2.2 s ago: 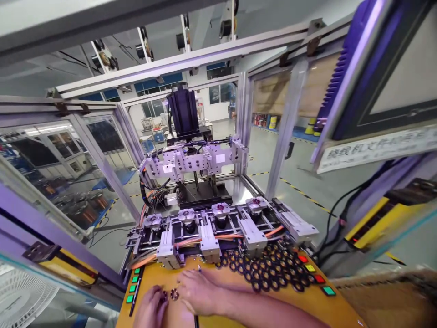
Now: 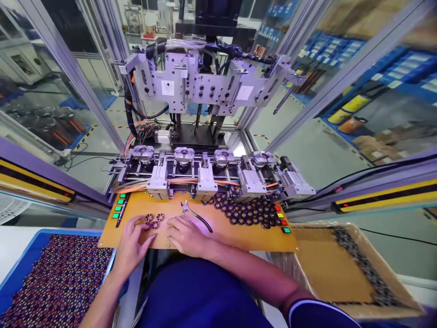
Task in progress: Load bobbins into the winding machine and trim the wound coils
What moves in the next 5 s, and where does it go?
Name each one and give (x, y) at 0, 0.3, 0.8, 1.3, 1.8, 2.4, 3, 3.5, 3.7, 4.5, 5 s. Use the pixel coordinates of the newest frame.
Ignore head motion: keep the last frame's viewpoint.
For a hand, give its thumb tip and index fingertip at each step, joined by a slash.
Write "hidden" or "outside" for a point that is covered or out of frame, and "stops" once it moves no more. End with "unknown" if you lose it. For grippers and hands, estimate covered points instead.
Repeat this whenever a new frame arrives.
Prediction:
empty black bobbin core: hidden hidden (241, 215) (196, 231) (172, 209) (140, 148) stops
left hand: (154, 232)/(150, 227) (167, 220)/(165, 212) (164, 224)/(156, 207) (198, 237)/(198, 220) (165, 227)/(161, 211) (157, 223)/(150, 209) (159, 223)/(151, 208) (158, 222)/(151, 208) (159, 223)/(151, 208) (136, 175)/(134, 162) (152, 158)/(147, 148)
right hand: (167, 238)/(166, 235) (227, 232)/(220, 229) (237, 221)/(231, 220) (201, 243)/(196, 237) (175, 211)/(174, 214) (142, 150)/(140, 153) (143, 149)/(144, 153) (145, 150)/(145, 153) (146, 150)/(146, 153) (190, 196)/(175, 186) (235, 227)/(230, 220)

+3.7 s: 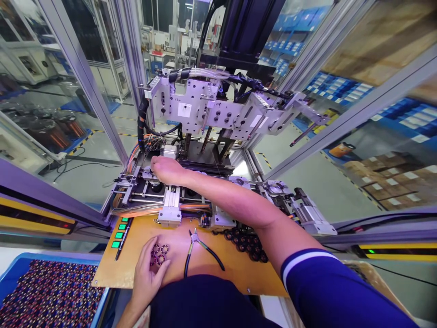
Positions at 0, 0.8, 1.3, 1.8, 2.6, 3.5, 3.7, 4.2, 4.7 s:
empty black bobbin core: hidden hidden hidden (245, 271) (202, 173) (198, 169) (199, 173) stops
left hand: (166, 257)/(157, 238) (148, 203)/(146, 187) (166, 183)/(159, 170) (222, 275)/(223, 255) (185, 258)/(182, 243) (175, 254)/(172, 243) (173, 246)/(175, 235) (198, 187)/(201, 178) (218, 207)/(217, 186)
right hand: (158, 171)/(157, 174) (214, 239)/(199, 227) (254, 269)/(247, 259) (247, 275)/(242, 270) (205, 177)/(202, 180) (203, 175)/(199, 179) (207, 181)/(199, 181) (270, 257)/(257, 244) (267, 264)/(262, 256)

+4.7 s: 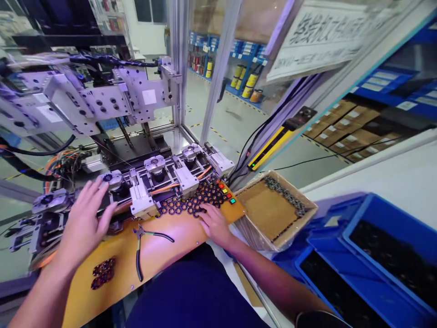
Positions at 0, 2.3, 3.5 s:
empty black bobbin core: (199, 211) (151, 158) (148, 163)
left hand: (116, 204)/(111, 185) (124, 263)/(123, 253) (150, 258)/(150, 245)
right hand: (200, 219)/(195, 215) (163, 165)/(152, 165) (151, 258)/(148, 256)

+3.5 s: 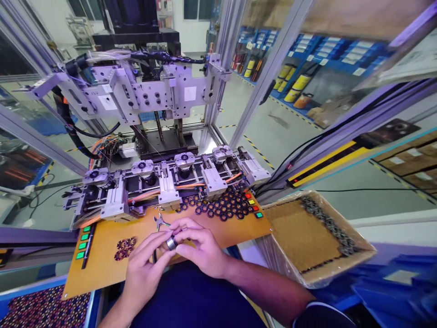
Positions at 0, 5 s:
copper-wound stator coil: (119, 255) outside
left hand: (172, 248)/(174, 236) outside
right hand: (175, 249)/(172, 246) outside

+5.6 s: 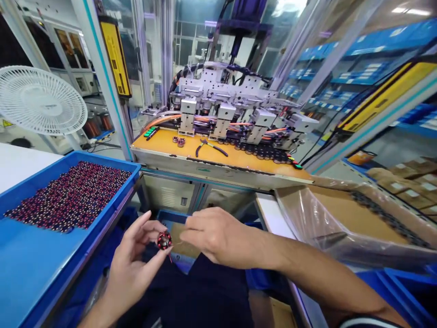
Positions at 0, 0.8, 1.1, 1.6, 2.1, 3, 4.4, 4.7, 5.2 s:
copper-wound stator coil: (164, 241) (193, 223) (198, 229) (189, 233) (191, 236) (201, 244) (195, 244) (199, 246) (201, 241)
left hand: (164, 245)/(150, 212) (188, 233)/(179, 202) (188, 239)/(184, 207) (186, 239)/(186, 227) (190, 239)/(189, 228) (197, 252)/(198, 233) (196, 257)/(198, 240) (193, 257)/(198, 247) (201, 254)/(204, 242)
right hand: (188, 239)/(188, 243) (200, 227)/(203, 232) (203, 234)/(202, 227) (209, 225)/(207, 231) (202, 222)/(209, 228) (194, 229)/(196, 230) (211, 255)/(214, 259) (209, 249)/(206, 237) (211, 241)/(208, 243)

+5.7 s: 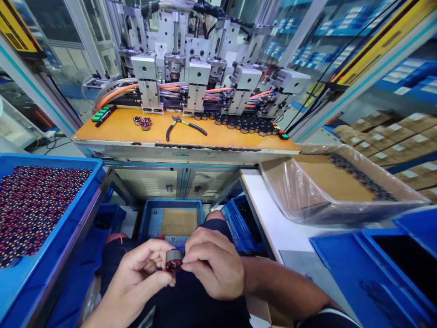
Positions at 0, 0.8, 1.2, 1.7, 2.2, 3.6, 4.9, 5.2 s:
copper-wound stator coil: (174, 261) (173, 286) (166, 264) (171, 278) (167, 288) (166, 245) (171, 239) (175, 243)
left hand: (173, 267)/(173, 257) (155, 304)/(172, 262) (165, 309)/(159, 276) (173, 295)/(175, 277) (158, 280)/(177, 273) (163, 251)/(151, 240) (171, 251)/(173, 231) (172, 253)/(175, 239)
right hand: (185, 262)/(184, 266) (184, 278)/(185, 289) (185, 259)/(178, 269) (180, 278)/(185, 281) (180, 277)/(183, 281) (177, 245)/(183, 254) (175, 264)/(174, 242) (179, 254)/(177, 254)

